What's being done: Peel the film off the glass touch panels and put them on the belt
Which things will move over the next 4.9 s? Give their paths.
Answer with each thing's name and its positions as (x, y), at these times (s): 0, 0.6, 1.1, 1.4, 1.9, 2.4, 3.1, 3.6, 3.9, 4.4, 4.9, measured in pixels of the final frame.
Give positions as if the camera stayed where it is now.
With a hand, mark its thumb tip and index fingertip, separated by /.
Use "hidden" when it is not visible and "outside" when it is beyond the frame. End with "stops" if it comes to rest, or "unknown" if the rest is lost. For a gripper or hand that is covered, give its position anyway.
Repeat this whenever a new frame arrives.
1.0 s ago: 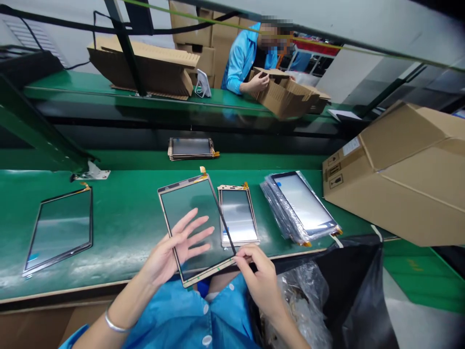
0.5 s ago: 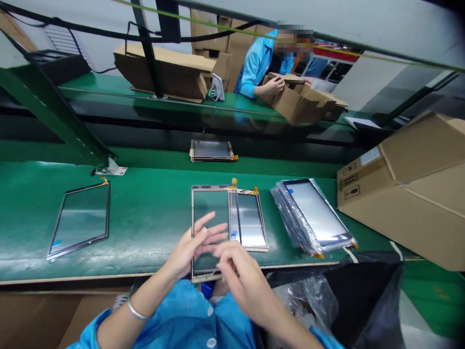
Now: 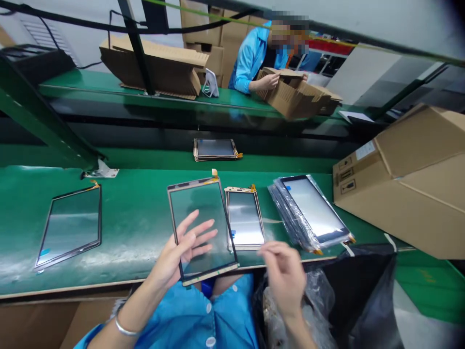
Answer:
glass touch panel: (202, 230) (199, 228) (60, 233) outside hidden hidden hidden hidden hidden hidden hidden
stack of gold-edged touch panels: (216, 148) (216, 148) (216, 148) (216, 148) (216, 148) (249, 136) (239, 156) (190, 221) (198, 222) stops
left hand: (197, 234)/(197, 212) (201, 237)/(195, 211) (49, 239)/(39, 226) outside (204, 142)/(207, 146) (231, 137)/(232, 141) (217, 157)/(222, 166) (174, 222)/(175, 214) (211, 218)/(213, 207) (208, 216)/(200, 196) (186, 217)/(180, 200)
right hand: (275, 248)/(276, 249) (247, 291)/(243, 302) unknown

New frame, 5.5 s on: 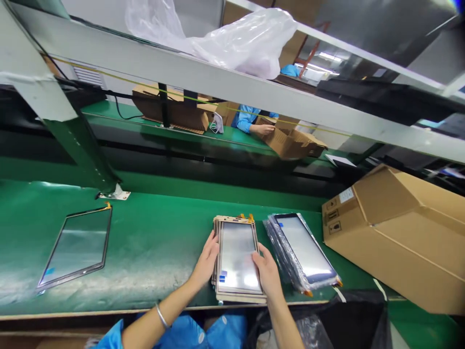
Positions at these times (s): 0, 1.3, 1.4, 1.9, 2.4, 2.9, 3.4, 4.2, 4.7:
stack of gold-edged touch panels: (239, 257) (232, 247) stops
glass touch panel: hidden (213, 301) (212, 306) (201, 332) (205, 330) (202, 329) (209, 319) (217, 262) (210, 261)
left hand: (220, 244)/(219, 235) (219, 284)/(224, 275) (216, 289)/(222, 281) (215, 317)/(222, 315) (216, 307)/(220, 306) (218, 314)/(222, 314) (224, 299)/(229, 297) (209, 259)/(216, 241) (199, 263)/(206, 244)
right hand: (254, 250)/(255, 244) (260, 252)/(249, 267) (254, 261)/(249, 276) (249, 279)/(245, 284) (263, 308)/(258, 315) (264, 289)/(258, 285) (272, 321)/(269, 333) (258, 313)/(254, 311) (243, 306)/(241, 315)

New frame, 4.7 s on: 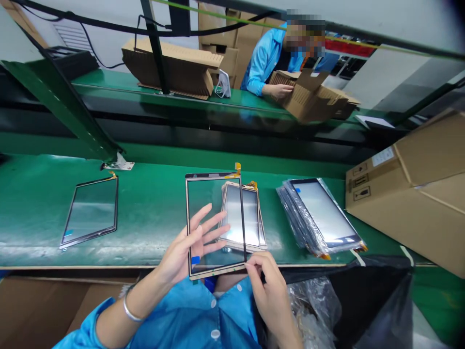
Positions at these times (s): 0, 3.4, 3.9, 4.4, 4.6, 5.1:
glass touch panel: (216, 225) (90, 225) (58, 193) hidden hidden hidden
stack of film-wrapped black touch panels: (320, 216) (320, 216) (320, 216) (320, 216) (313, 210) (315, 209)
left hand: (202, 224)/(210, 206) (69, 218)/(71, 207) unknown

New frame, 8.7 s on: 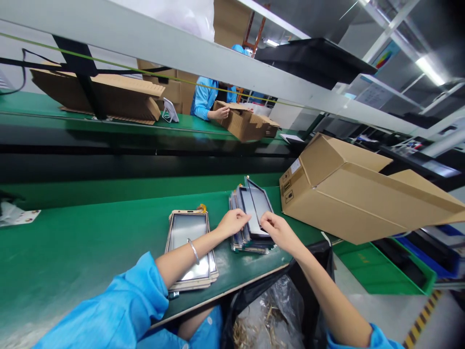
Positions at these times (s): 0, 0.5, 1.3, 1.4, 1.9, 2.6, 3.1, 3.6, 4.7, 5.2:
black-framed glass touch panel: (259, 207) (247, 237) (199, 307) (194, 315) (186, 281) (192, 314) (172, 322) (172, 319) (171, 320) (171, 323)
clear plastic film sleeve: (259, 207) (247, 237) (199, 304) (195, 311) (186, 278) (194, 310) (173, 317) (173, 314) (173, 314) (173, 318)
left hand: (251, 213)/(251, 216) (235, 229)/(237, 220) (173, 316)/(189, 275) (172, 323)/(190, 280) (167, 309)/(180, 266) (165, 327)/(188, 288) (150, 334)/(172, 299) (149, 333)/(172, 298) (144, 337)/(167, 304) (143, 343)/(168, 307)
right hand: (262, 221)/(265, 229) (226, 275)/(225, 272) (214, 230)/(214, 221) (209, 238)/(208, 236) (184, 294)/(188, 254) (229, 264)/(224, 263) (218, 253)/(211, 245) (220, 253)/(213, 244) (222, 257)/(223, 255) (223, 259)/(226, 262)

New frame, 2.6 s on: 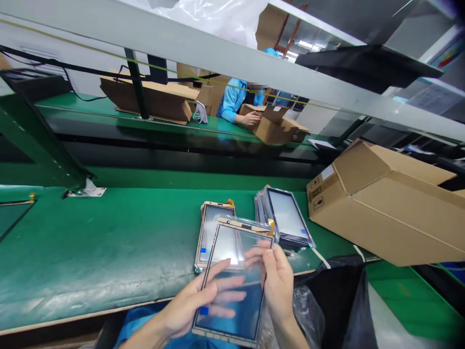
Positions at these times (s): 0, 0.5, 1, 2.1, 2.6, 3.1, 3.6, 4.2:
black-framed glass touch panel: (234, 281) (220, 282) (220, 280) (218, 281) (217, 284) (216, 283) (214, 287) (215, 290)
clear plastic film sleeve: (235, 278) (221, 278) (220, 276) (219, 278) (219, 280) (218, 281) (216, 284) (217, 288)
left hand: (215, 285)/(229, 261) (201, 288)/(216, 267) (201, 287)/(215, 266) (195, 290)/(210, 271) (193, 295)/(209, 275) (194, 297)/(210, 275) (195, 298)/(211, 277) (198, 302)/(214, 280)
right hand: (267, 246)/(260, 247) (257, 236)/(252, 227) (258, 236)/(255, 226) (260, 240)/(262, 238) (262, 242)/(265, 244) (256, 242)/(253, 241) (245, 243)/(239, 235) (226, 240)/(221, 231)

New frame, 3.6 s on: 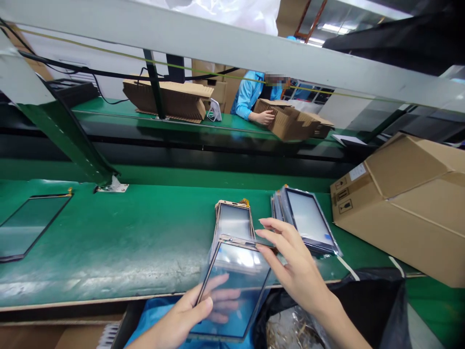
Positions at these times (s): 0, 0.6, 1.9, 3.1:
black-framed glass touch panel: (231, 288) (232, 291) (224, 231) (223, 255)
clear plastic film sleeve: (232, 285) (234, 289) (225, 229) (225, 253)
left hand: (212, 297)/(227, 277) (214, 301)/(230, 281) (209, 228)/(219, 219) (214, 261)/(217, 260)
right hand: (264, 245)/(257, 237) (243, 241)/(238, 231) (227, 284)/(221, 268) (318, 214)/(319, 219)

